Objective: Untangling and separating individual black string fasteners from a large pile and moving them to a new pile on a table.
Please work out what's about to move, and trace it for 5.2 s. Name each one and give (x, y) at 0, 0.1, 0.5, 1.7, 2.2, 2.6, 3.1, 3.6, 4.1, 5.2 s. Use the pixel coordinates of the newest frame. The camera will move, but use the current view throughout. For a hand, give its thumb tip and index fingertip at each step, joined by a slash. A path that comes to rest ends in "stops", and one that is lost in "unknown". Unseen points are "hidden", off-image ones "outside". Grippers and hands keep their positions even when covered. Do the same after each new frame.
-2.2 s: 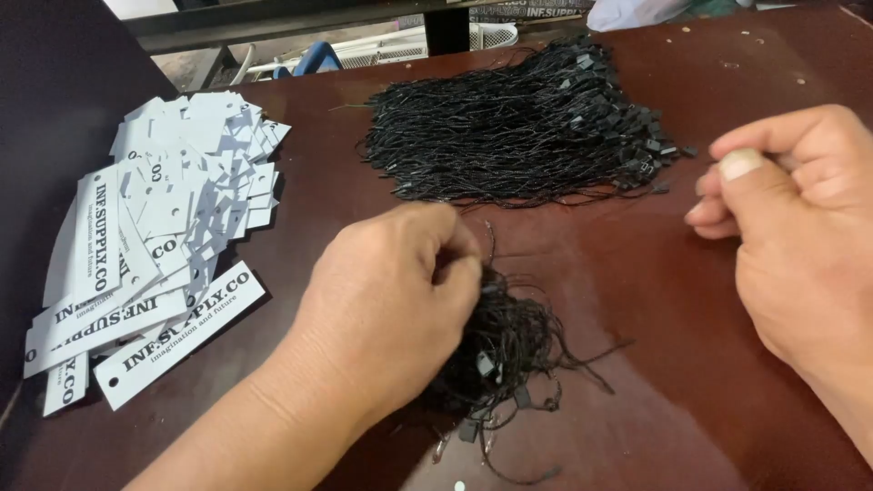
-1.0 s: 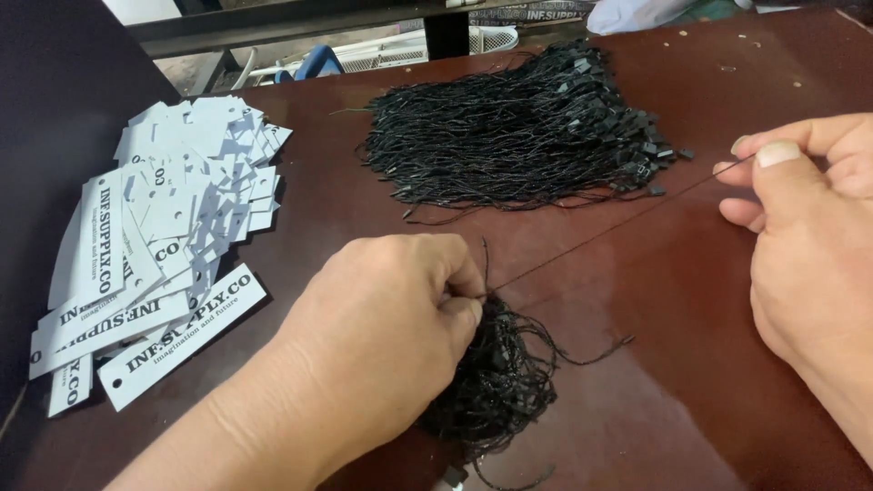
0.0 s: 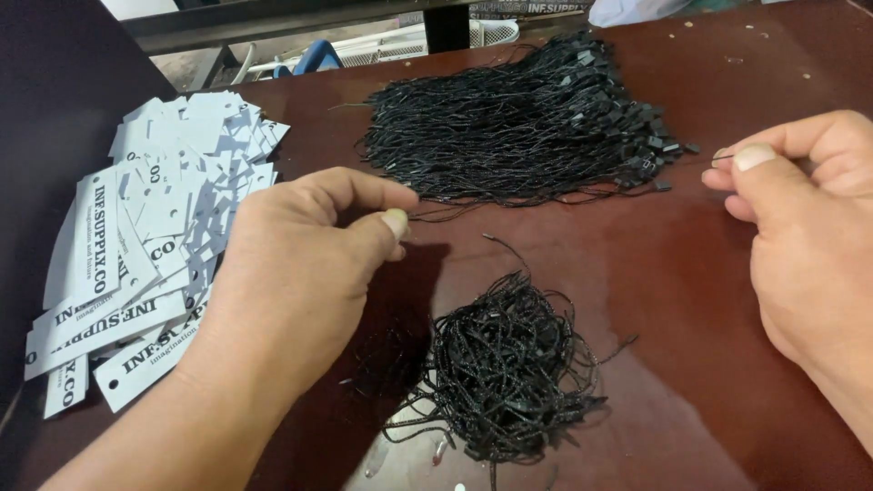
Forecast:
tangled clump of black string fasteners: (502, 368) (502, 368) (502, 368) (502, 368) (529, 392) (518, 368) (526, 374) (522, 361) stops
black string fastener: (559, 199) (545, 206) (536, 222) (530, 205) hidden hidden hidden hidden hidden hidden
left hand: (392, 226)/(416, 221) (386, 229)/(406, 229) (386, 224)/(400, 233) (390, 209)/(408, 206) (586, 319)/(535, 323) (514, 265)/(522, 261) (500, 292)/(502, 305) (525, 253)/(509, 280) (523, 256)/(509, 287) (485, 261)/(492, 276)
right hand: (754, 150)/(744, 148) (706, 168)/(698, 172) (665, 201)/(656, 209) (671, 164)/(695, 123) (636, 169)/(663, 125) (639, 175)/(648, 136) (632, 175)/(623, 153) (531, 263)/(540, 242) (525, 275)/(526, 248) (553, 284)/(552, 291)

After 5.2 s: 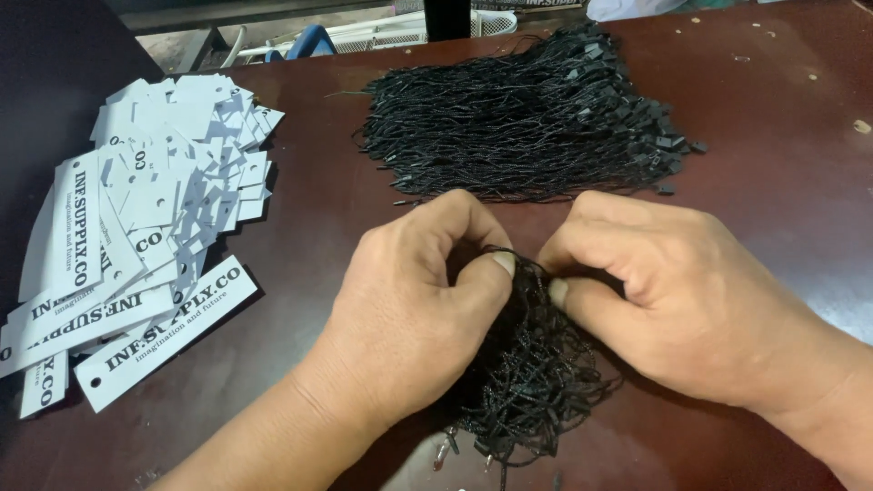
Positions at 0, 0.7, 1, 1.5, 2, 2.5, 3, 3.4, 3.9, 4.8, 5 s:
tangled clump of black string fasteners: (525, 363) (515, 359) (518, 361) (522, 361) (528, 359) (534, 369) (517, 377) (508, 374) (506, 381) (515, 384) (508, 377)
left hand: (490, 259)/(497, 274) (448, 256)/(477, 231) (453, 252)/(482, 220) (473, 243)/(488, 229) (519, 222)/(500, 188) (619, 298)/(610, 221) (539, 244)/(563, 286) (491, 235)/(507, 269) (481, 216)/(498, 270) (563, 265)/(565, 284) (495, 206)/(497, 248)
right hand: (557, 283)/(556, 291) (540, 299)/(571, 315) (541, 303)/(557, 308) (543, 284)/(563, 288) (563, 267)/(589, 241) (579, 251)/(593, 238) (655, 211)/(660, 193) (628, 230)/(626, 223) (626, 236)/(618, 222) (561, 314)/(552, 221) (554, 305)/(573, 323)

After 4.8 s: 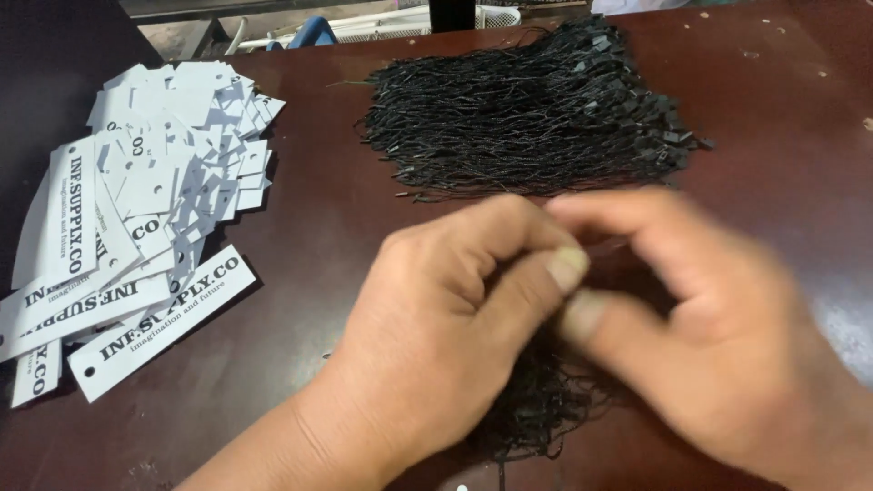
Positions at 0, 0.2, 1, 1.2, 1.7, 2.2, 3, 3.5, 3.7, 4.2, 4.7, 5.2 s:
tangled clump of black string fasteners: (518, 379) (510, 372) (528, 363) (508, 365) (510, 375) (506, 378) (510, 382) (514, 379) (518, 387) (518, 387) (505, 403) (488, 392)
black string fastener: hidden hidden hidden hidden (574, 281) (564, 260) (573, 267) (607, 250) (607, 253) (620, 215) (616, 213) (626, 219)
left hand: (568, 258)/(569, 278) (499, 198)/(501, 240) (533, 228)/(500, 156) (623, 322)/(622, 210) (558, 287)/(560, 293) (526, 247)/(530, 277) (539, 265)/(540, 282) (510, 257)/(506, 286) (567, 274)/(520, 337) (640, 254)/(626, 295) (504, 269)/(522, 311) (440, 281)/(468, 289)
right hand: (564, 309)/(556, 215) (557, 300)/(576, 319) (585, 285)/(610, 291) (597, 294)/(600, 287) (581, 296)/(559, 262) (595, 278)/(604, 264) (615, 258)/(616, 249) (683, 187)/(684, 207) (673, 198)/(690, 178) (644, 165)/(666, 148) (772, 138)/(784, 124) (788, 145)/(794, 132)

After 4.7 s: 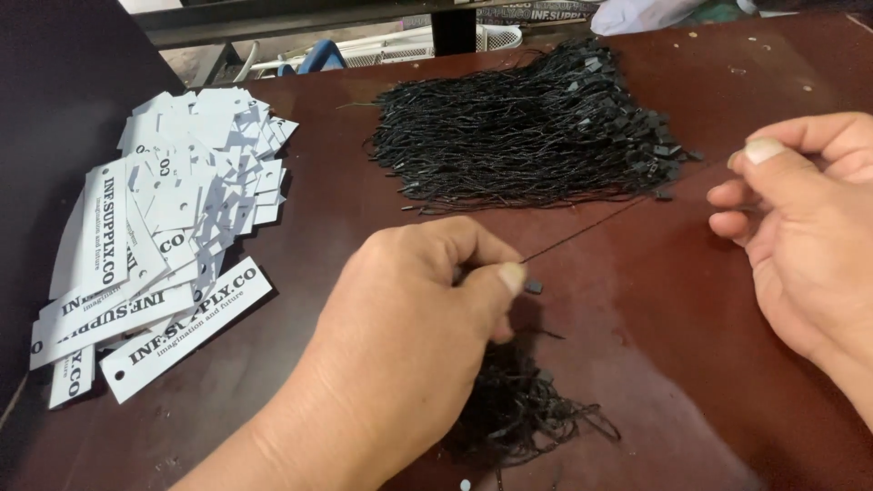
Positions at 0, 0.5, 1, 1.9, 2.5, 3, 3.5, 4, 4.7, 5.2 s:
tangled clump of black string fasteners: (502, 396) (489, 390) (463, 379) (463, 379) (463, 379) (463, 379) (463, 379) (463, 379) (490, 390) (493, 392)
black string fastener: (607, 221) (618, 226) (624, 203) (548, 209) (544, 203) (544, 203) (544, 202) hidden hidden hidden
left hand: (501, 273)/(518, 311) (442, 286)/(469, 294) (587, 231)/(587, 282) (426, 221)/(431, 235) (419, 205)/(426, 206) (423, 202)/(428, 203) (420, 197)/(425, 206) (501, 259)/(499, 275) (487, 266)/(494, 267) (516, 267)/(521, 225)
right hand: (755, 150)/(765, 136) (769, 156)/(775, 144) (671, 182)/(699, 163) (665, 189)/(666, 193) (666, 183)/(672, 192) (669, 177)/(674, 185) (671, 164)/(673, 181) (542, 290)/(526, 266) (517, 312)/(561, 298) (540, 288)/(579, 299)

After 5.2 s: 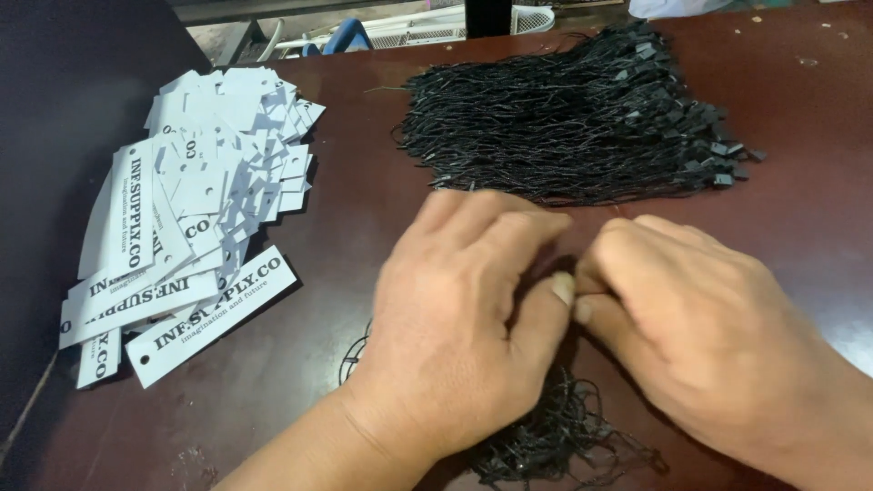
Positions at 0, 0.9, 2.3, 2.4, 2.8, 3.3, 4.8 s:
tangled clump of black string fasteners: (518, 402) (502, 398) (490, 382) (490, 382) (490, 382) (515, 399) (529, 412)
black string fastener: (573, 295) (616, 208) (561, 204) (561, 203) (570, 204) hidden hidden
black string fastener: hidden hidden hidden hidden hidden (563, 262) (634, 233)
left hand: (557, 276)/(563, 230) (543, 225)/(510, 262) (422, 191)/(422, 200) (425, 190)/(422, 200) (461, 196)/(472, 210) (550, 254)/(534, 272) (544, 290)/(542, 244)
right hand: (576, 296)/(617, 309) (768, 169)/(751, 160) (703, 176)/(705, 189) (706, 176)/(706, 187) (709, 169)/(718, 176) (576, 276)/(562, 258) (681, 189)/(672, 168)

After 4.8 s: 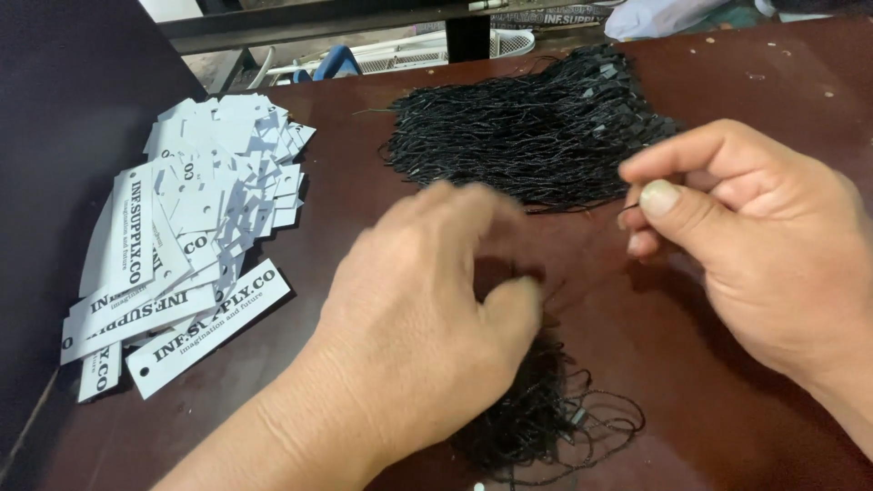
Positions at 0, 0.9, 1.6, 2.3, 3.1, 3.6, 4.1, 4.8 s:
tangled clump of black string fasteners: (507, 398) (496, 404) (480, 385) stops
black string fastener: (600, 235) (589, 240) (589, 225) (556, 215) (553, 194) (545, 202) hidden hidden
left hand: (515, 285)/(515, 245) (515, 298)/(506, 306) (470, 273)/(460, 311) (424, 235)/(424, 246) (426, 197)/(423, 211) (406, 197)/(418, 195) (492, 230)/(498, 248) (491, 253)/(501, 263)
right hand: (639, 193)/(630, 174) (704, 173)/(688, 177) (740, 171)/(722, 182) (693, 192)/(693, 207) (687, 168)/(689, 185) (667, 179)/(663, 175) (553, 305)/(529, 287) (529, 332)/(543, 324)

